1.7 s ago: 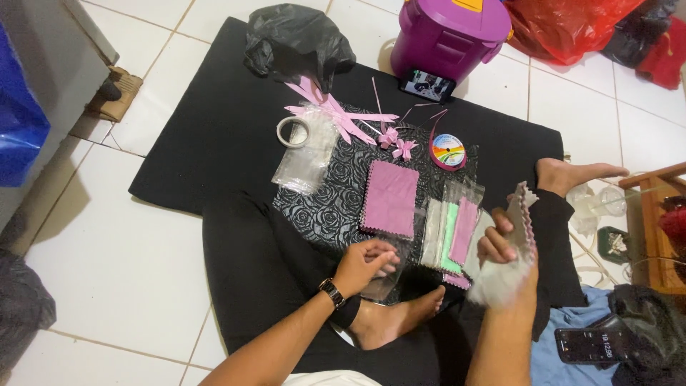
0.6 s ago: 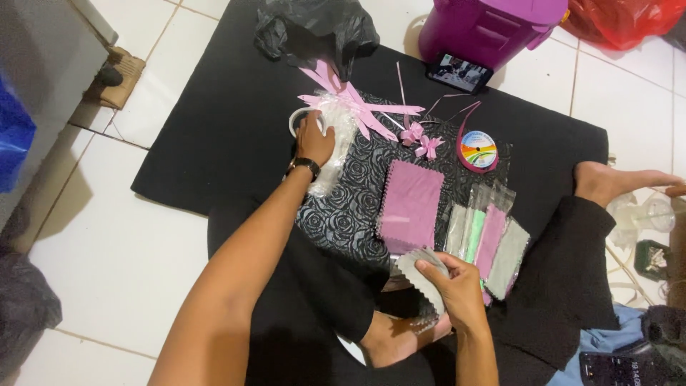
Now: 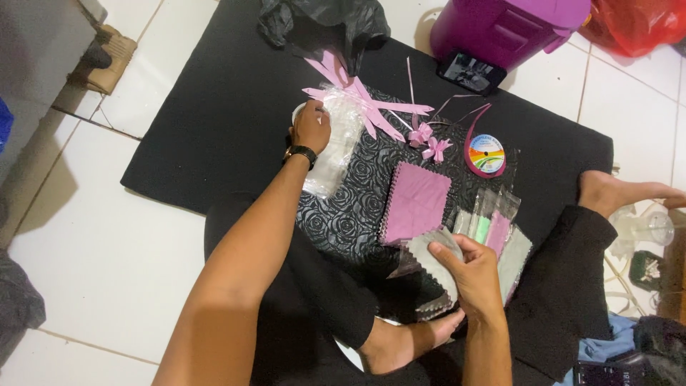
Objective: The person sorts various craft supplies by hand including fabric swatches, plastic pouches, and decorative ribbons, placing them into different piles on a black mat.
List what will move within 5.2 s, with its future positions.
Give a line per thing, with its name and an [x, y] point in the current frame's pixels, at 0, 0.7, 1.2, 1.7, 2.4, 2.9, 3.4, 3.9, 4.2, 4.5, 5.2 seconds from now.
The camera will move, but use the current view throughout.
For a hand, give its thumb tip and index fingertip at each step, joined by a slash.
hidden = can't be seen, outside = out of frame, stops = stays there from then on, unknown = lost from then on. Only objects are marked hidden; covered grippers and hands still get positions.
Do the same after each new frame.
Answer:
pink and grey zigzag-edged cloth: [435, 265] [438, 190] [391, 167] [365, 204] [359, 204] [357, 200] [352, 196] [405, 204] [419, 210] [427, 213] [417, 206]
left hand: [323, 115]/[323, 107] [324, 107]/[335, 124] [341, 143]/[345, 144] [346, 126]/[347, 126] [334, 142]/[323, 147] [320, 134]/[321, 131] [321, 133]/[322, 132] [386, 165]/[389, 167] [428, 216]/[417, 212] [435, 216]/[424, 220] [421, 195]/[409, 167]
right hand: [430, 245]/[431, 243] [423, 168]/[429, 169] [383, 139]/[390, 139] [354, 175]/[357, 176] [352, 179]/[355, 179] [344, 177]/[348, 176] [339, 173]/[343, 171] [415, 180]/[413, 180] [437, 196]/[438, 189] [430, 226]/[431, 220] [445, 206]/[446, 202]

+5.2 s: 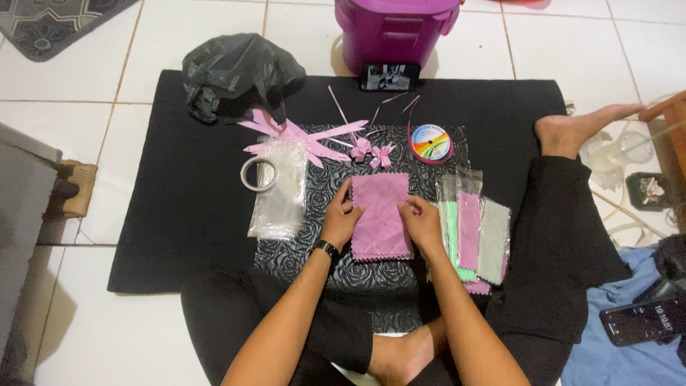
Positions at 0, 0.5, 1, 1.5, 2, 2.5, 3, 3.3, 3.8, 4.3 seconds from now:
green and grey zigzag-edged cloth: [493, 240] [493, 240] [493, 240] [496, 233] [452, 309] outside outside outside outside [446, 383]
clear plastic pouch: [493, 240] [493, 240] [493, 240] [496, 233] [453, 304] [446, 377] outside outside outside [446, 383]
left hand: [363, 207]/[349, 185] [359, 214]/[349, 192] [393, 215]/[385, 192] [409, 241]/[403, 212] [436, 297]/[432, 272] [450, 369]/[451, 358] outside/[446, 383] outside outside/[439, 378] outside/[424, 380]
right hand: [399, 207]/[401, 202] [403, 211]/[408, 198] [423, 207]/[415, 199] [498, 225]/[499, 225] [466, 294]/[467, 277] [493, 361]/[481, 344] [483, 368]/[487, 359] outside outside [500, 383]/[496, 375]

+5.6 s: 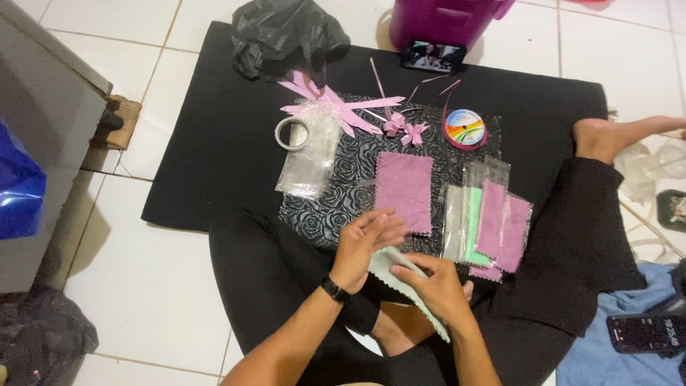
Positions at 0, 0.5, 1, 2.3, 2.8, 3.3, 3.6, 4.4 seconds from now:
green and grey zigzag-edged cloth: [405, 281] [421, 259] [438, 236] [369, 102] [334, 166] [337, 149] [333, 163] [372, 183]
clear plastic pouch: [384, 223] [321, 146] [319, 148] [311, 149] [307, 149] [308, 161] [309, 163] [306, 169]
left hand: [386, 217]/[394, 211] [324, 129]/[322, 122] [319, 132]/[314, 121] [315, 144]/[309, 158] [308, 111]/[324, 133] [319, 117]/[327, 155] [333, 127]/[340, 140] [307, 152]/[306, 150]
right hand: [391, 268]/[389, 254] [412, 248]/[409, 241] [428, 222]/[428, 220] [357, 96]/[360, 95] [325, 152]/[326, 153] [330, 138]/[333, 137] [326, 156]/[327, 155] [361, 180]/[358, 176]

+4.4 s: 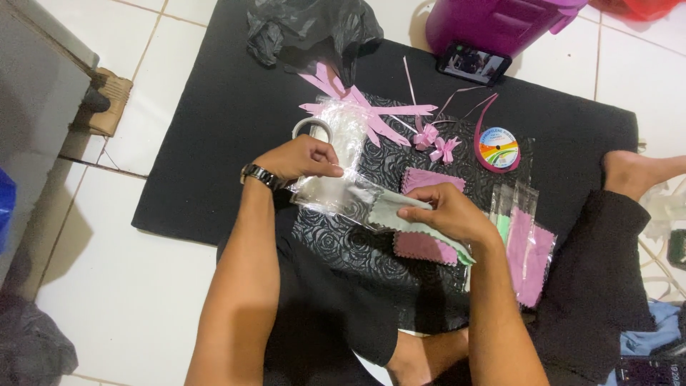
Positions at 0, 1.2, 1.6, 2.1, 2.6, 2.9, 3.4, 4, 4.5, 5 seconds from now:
green and grey zigzag-edged cloth: [413, 220] [350, 211] [342, 211] [409, 238] [424, 261] [431, 263] [435, 254] [426, 239] [439, 214] [427, 214]
clear plastic pouch: [338, 195] [332, 165] stops
left hand: [339, 174]/[336, 171] [318, 153]/[319, 151] [318, 149]/[318, 151] [363, 167]/[359, 164] [435, 262]/[432, 260] [447, 252]/[442, 247] [446, 245]/[442, 243] [421, 225]/[425, 224] [425, 206]/[416, 187] [416, 213]/[403, 199]
right hand: [401, 215]/[397, 209] [346, 197]/[348, 196] [343, 199]/[345, 197] [432, 228]/[424, 230] [462, 257]/[470, 251] [462, 263]/[456, 253] [453, 261]/[450, 254] [454, 258]/[452, 253] [479, 221]/[479, 217] [450, 224]/[453, 223]

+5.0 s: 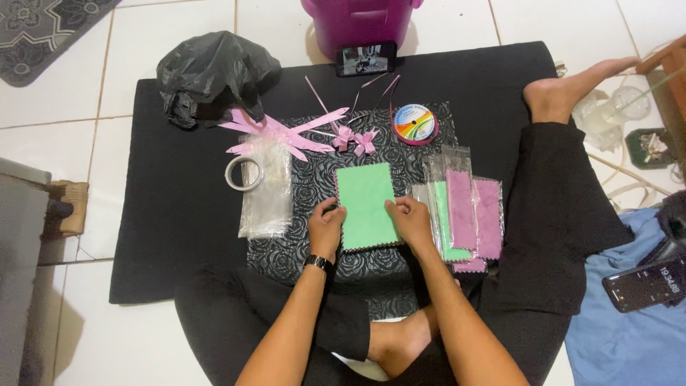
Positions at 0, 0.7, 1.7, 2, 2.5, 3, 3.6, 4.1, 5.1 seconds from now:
left hand: [344, 209]/[334, 201] [366, 204]/[358, 176] [437, 332]/[462, 308] [440, 335]/[460, 322] [448, 323]/[465, 311] [432, 301]/[435, 295] [455, 292]/[449, 288] [456, 293]/[444, 286] [443, 319]/[449, 317]
right hand: [383, 208]/[390, 206] [369, 195]/[378, 176] [485, 217]/[482, 212] [500, 219]/[494, 213] [469, 216]/[472, 212] [483, 208]/[482, 205] [486, 203]/[487, 198] stops

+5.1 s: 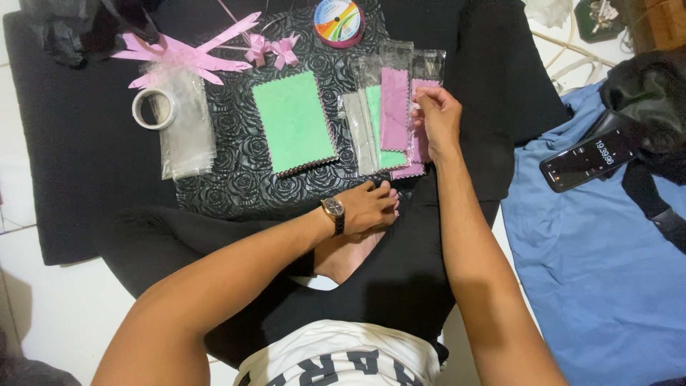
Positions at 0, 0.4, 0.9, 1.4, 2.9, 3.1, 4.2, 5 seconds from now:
left hand: [379, 224]/[385, 222] [388, 222]/[385, 220] [388, 224]/[386, 223] [385, 223]/[389, 218] [382, 237]/[386, 223] [382, 234]/[386, 219] [386, 235]/[398, 216] [390, 224]/[388, 204]

